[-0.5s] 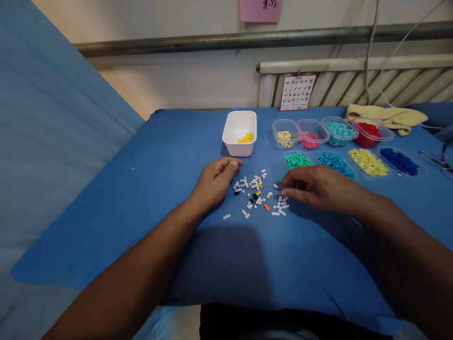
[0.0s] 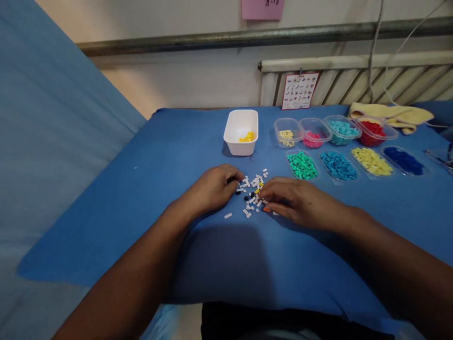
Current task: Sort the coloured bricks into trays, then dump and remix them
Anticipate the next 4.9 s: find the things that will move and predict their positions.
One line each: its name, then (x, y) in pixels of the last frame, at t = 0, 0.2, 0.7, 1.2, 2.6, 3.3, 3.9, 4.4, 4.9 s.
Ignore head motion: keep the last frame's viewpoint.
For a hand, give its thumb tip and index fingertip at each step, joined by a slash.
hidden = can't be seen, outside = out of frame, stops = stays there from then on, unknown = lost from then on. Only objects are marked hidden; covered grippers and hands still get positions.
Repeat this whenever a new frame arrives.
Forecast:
left hand: (238, 183)/(246, 183) (237, 182)/(245, 182) (245, 179)/(250, 180) (249, 195)/(251, 199) (240, 200)/(246, 203) (250, 198)/(252, 205) (255, 202)/(256, 207) (254, 207)/(256, 210) (258, 196)/(263, 194)
right hand: (268, 206)/(261, 203) (265, 199)/(259, 184) (260, 213)/(250, 188) (265, 195)/(260, 196) (263, 199)/(263, 203) (264, 212)/(268, 219) (267, 204)/(265, 209) (267, 202)/(263, 204) (268, 193)/(265, 195)

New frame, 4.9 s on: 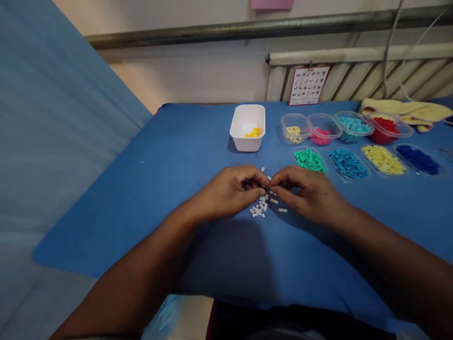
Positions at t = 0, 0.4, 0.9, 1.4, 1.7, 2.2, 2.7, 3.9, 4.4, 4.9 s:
left hand: (263, 191)/(268, 190) (211, 172)/(217, 172) (209, 168)/(212, 172) (229, 175)/(231, 176) (220, 180)/(220, 181) (244, 201)/(246, 203) (255, 210)/(258, 216) (251, 208)/(256, 211) (275, 189)/(270, 193) (281, 177)/(272, 194)
right hand: (274, 188)/(271, 190) (272, 190)/(271, 193) (221, 180)/(215, 181) (275, 176)/(270, 177) (266, 183)/(265, 185) (269, 180)/(269, 181) (248, 178)/(240, 177) (271, 203)/(256, 195) (275, 191)/(266, 178) (277, 186)/(272, 181)

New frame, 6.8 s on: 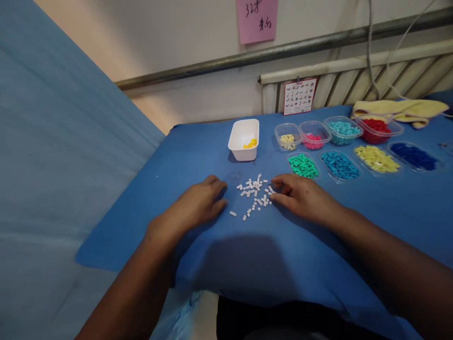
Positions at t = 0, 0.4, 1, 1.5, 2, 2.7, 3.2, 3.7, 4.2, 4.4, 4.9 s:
pile of white bricks: (255, 194) (256, 192) (259, 179) (262, 171) stops
left hand: (228, 202)/(231, 193) (249, 203)/(250, 193) (241, 170)/(245, 168) (235, 167)/(237, 167) (261, 181)/(253, 156) (269, 200)/(255, 162) (268, 196)/(254, 159) (272, 198)/(267, 166) (279, 203)/(268, 211) (280, 201)/(269, 207) (218, 178)/(215, 178)
right hand: (273, 196)/(271, 186) (266, 197)/(262, 187) (248, 260)/(234, 244) (251, 204)/(242, 191) (282, 186)/(278, 158) (291, 191)/(305, 153) (290, 193)/(298, 157) (290, 193)/(296, 157) (283, 199)/(296, 205) (282, 200)/(296, 205) (293, 202)/(302, 206)

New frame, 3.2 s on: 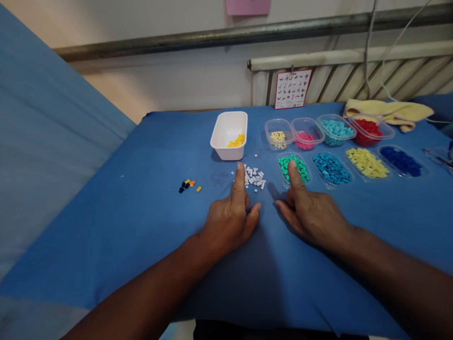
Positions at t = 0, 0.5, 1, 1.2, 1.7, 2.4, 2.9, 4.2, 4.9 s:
left hand: (256, 206)/(240, 166) (260, 209)/(255, 174) (268, 214)/(255, 223) (269, 212)/(256, 217) (198, 183)/(196, 182) (188, 199)/(189, 197) (192, 188)/(183, 188) (188, 185)/(184, 193) (185, 183)/(179, 192)
right hand: (280, 203)/(291, 164) (280, 203)/(289, 165) (272, 209)/(285, 215) (271, 210)/(285, 214) (282, 211)/(291, 215) (327, 217)/(331, 223) (327, 216)/(333, 224) (326, 214)/(332, 223) (328, 220)/(334, 226)

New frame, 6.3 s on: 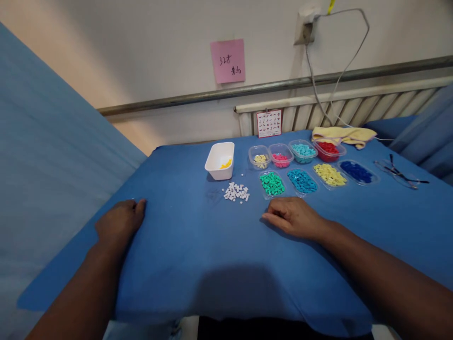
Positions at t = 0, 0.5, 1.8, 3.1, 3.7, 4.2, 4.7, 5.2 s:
white plastic tub: (220, 161) (220, 161) (228, 159) (219, 164) (215, 167) (222, 173) (220, 172) (224, 168)
shallow clear plastic lid: (272, 184) (272, 184) (272, 184) (267, 197) (262, 193) (260, 190) (255, 188) (241, 190)
pile of green bricks: (272, 184) (272, 184) (272, 184) (268, 197) (263, 192) (262, 190) (255, 188) (240, 200)
pile of bright yellow bricks: (226, 164) (226, 164) (222, 166) (220, 175) (210, 172) (222, 178) (219, 177) (229, 186)
left hand: (144, 202)/(137, 214) (153, 189)/(150, 194) (210, 175)/(207, 186) (205, 176)/(202, 186) (203, 175)/(203, 180) (216, 178)/(208, 177) (215, 188)/(208, 164) (221, 190)/(214, 161)
right hand: (263, 217)/(272, 221) (263, 216)/(272, 221) (267, 210)/(276, 216) (276, 207)/(278, 210) (266, 202)/(280, 204) (258, 200)/(274, 192) (261, 188)/(265, 181) (250, 195)/(251, 195)

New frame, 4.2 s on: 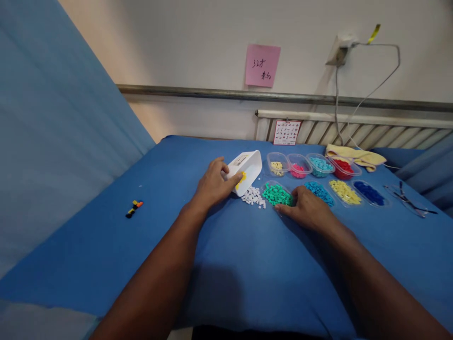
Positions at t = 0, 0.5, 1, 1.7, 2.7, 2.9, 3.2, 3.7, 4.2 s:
white plastic tub: (244, 172) (243, 170) (251, 167) (251, 160) (208, 154) (201, 156) (203, 153) stops
shallow clear plastic lid: (277, 195) (273, 192) (264, 192) (283, 174) (251, 167) (235, 164) stops
clear tub of cream bricks: (277, 164) (277, 164) (277, 164) (277, 164) (277, 164) (277, 164) (277, 164) (277, 167) (268, 171)
pile of green bricks: (277, 195) (271, 192) (258, 202) stops
pile of bright yellow bricks: (242, 178) (238, 176) (250, 186) (242, 189) stops
left hand: (239, 176)/(229, 174) (237, 186)/(230, 160) (244, 189)/(240, 159) (243, 176)/(236, 160) (208, 158)/(205, 160) (207, 165)/(195, 158) (205, 168)/(191, 156) (200, 167)/(193, 152) (225, 169)/(225, 160)
right hand: (276, 205)/(291, 199) (283, 193)/(284, 186) (275, 198)/(275, 198) (294, 180)/(297, 183) (259, 168)/(266, 164) (245, 167)/(251, 163) (284, 165)/(283, 161) (291, 174)/(286, 170) (286, 180)/(281, 176)

